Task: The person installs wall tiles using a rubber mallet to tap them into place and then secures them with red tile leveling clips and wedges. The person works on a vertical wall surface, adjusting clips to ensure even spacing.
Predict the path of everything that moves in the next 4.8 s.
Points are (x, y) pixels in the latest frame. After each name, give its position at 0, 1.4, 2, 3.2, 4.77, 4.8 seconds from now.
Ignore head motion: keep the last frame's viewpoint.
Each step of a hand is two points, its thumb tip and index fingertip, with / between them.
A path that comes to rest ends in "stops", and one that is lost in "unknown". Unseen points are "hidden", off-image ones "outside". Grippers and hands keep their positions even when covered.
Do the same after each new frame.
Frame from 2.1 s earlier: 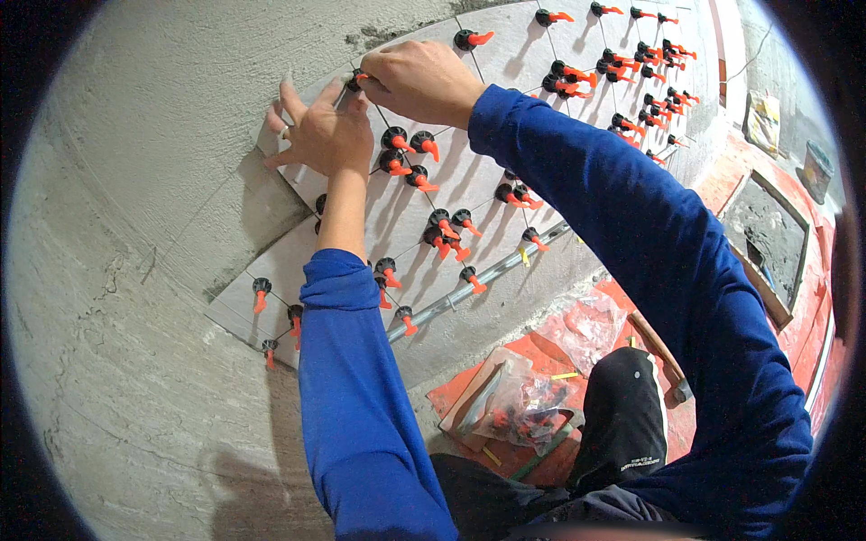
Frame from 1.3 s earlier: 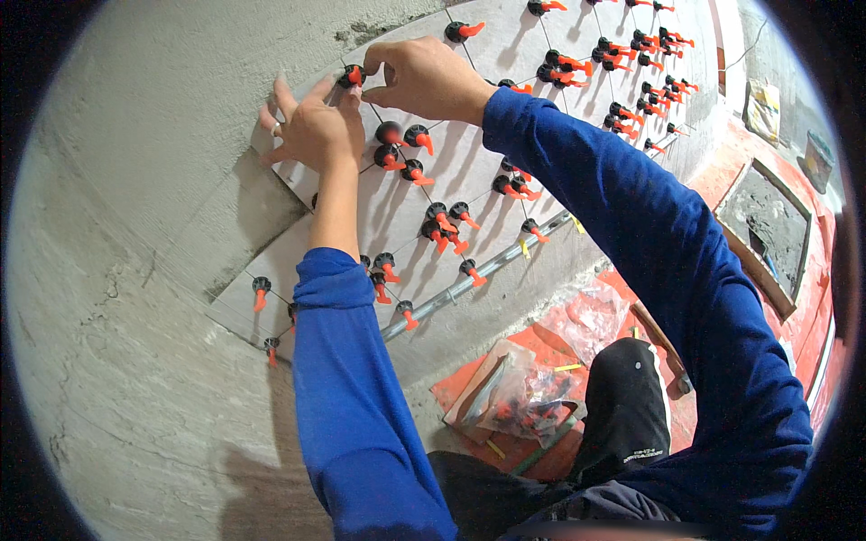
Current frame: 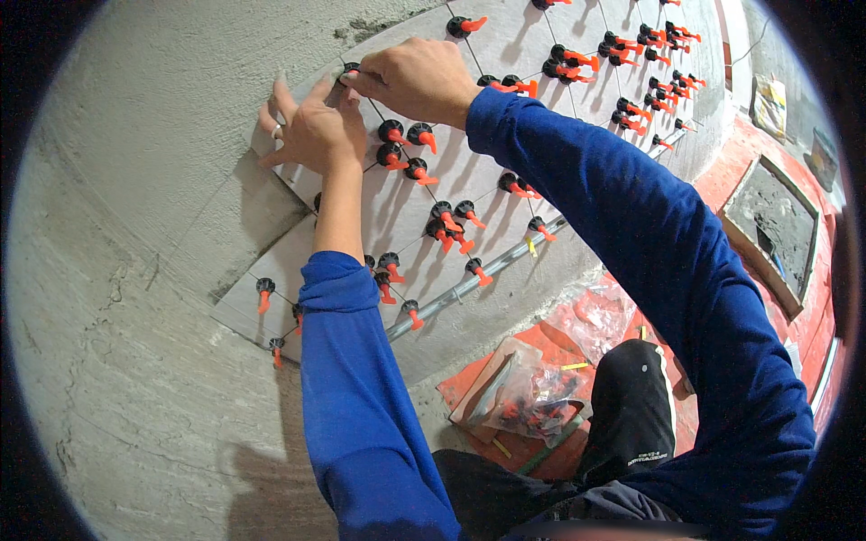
left hand: (354, 88)/(331, 82) (352, 89)/(342, 75) (355, 84)/(342, 76) (353, 89)/(343, 75) (376, 84)/(338, 81) (374, 84)/(338, 81)
right hand: (348, 85)/(372, 83) (357, 84)/(357, 64) (353, 81)/(375, 66) (356, 80)/(368, 64) (383, 88)/(378, 67) (380, 91)/(374, 68)

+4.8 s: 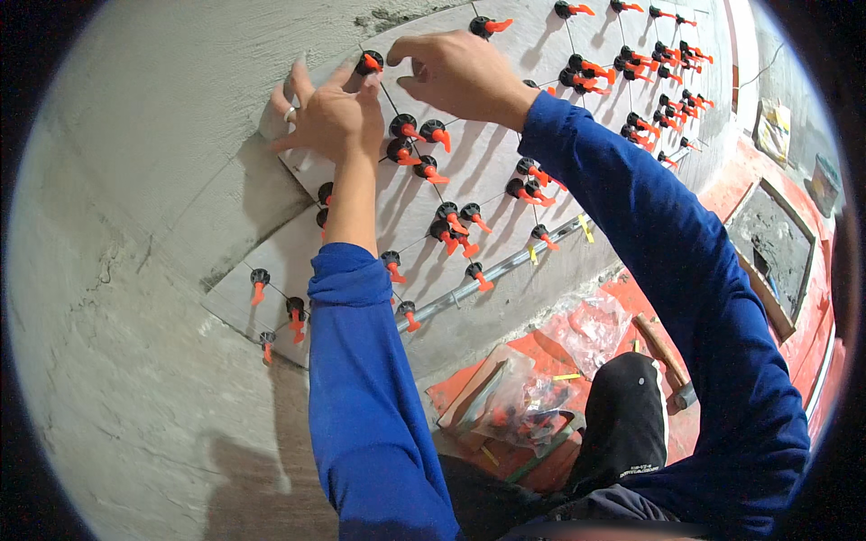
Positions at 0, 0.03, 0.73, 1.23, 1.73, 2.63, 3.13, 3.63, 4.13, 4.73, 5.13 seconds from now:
left hand: (391, 73)/(352, 68) (389, 73)/(351, 68) (362, 81)/(350, 67) (367, 80)/(353, 66) (372, 76)/(357, 65) (384, 68)/(354, 62) (368, 77)/(353, 66) (364, 80)/(354, 69) (369, 87)/(331, 73) (385, 70)/(350, 62) (381, 66)/(356, 62)
right hand: (400, 78)/(396, 56) (396, 80)/(392, 56) (367, 72)/(377, 59) (368, 67)/(375, 60) (381, 65)/(366, 59) (385, 71)/(372, 60) (362, 73)/(398, 52) (375, 78)/(371, 57) (399, 76)/(384, 50) (382, 63)/(367, 55) (393, 60)/(371, 40)

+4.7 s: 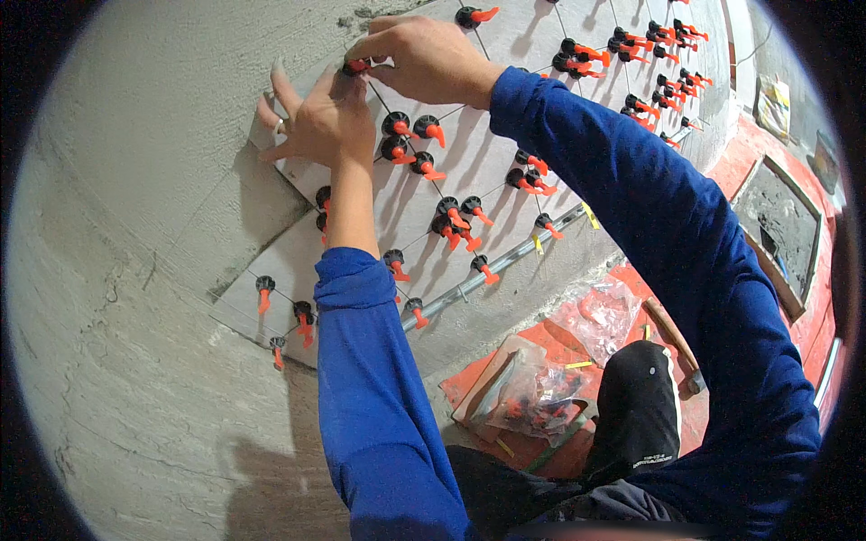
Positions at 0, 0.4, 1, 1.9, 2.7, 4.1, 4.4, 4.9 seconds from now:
left hand: (374, 72)/(338, 66) (369, 68)/(345, 66) (372, 66)/(346, 65) (376, 66)/(342, 67) (366, 75)/(341, 69) (362, 76)/(344, 70) (352, 86)/(331, 70) (282, 148)/(249, 142)
right hand: (370, 65)/(354, 59) (381, 62)/(357, 43) (366, 75)/(366, 53) (355, 77)/(385, 51) (356, 79)/(379, 52) (375, 64)/(351, 65) (399, 57)/(371, 42) (439, 93)/(425, 74)

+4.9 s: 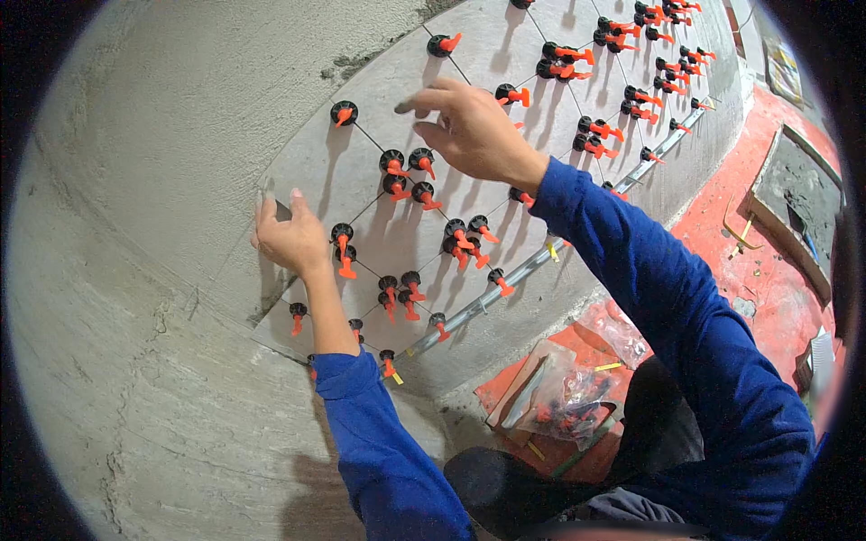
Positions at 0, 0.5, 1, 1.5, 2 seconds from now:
left hand: (297, 192)/(267, 190) (295, 196)/(269, 186) (366, 223)/(351, 202) (410, 195)/(397, 176) (409, 186)/(400, 179)
right hand: (422, 129)/(406, 113) (459, 169)/(443, 152) (458, 205)/(447, 191) (425, 193)/(416, 182) (416, 192)/(402, 183)

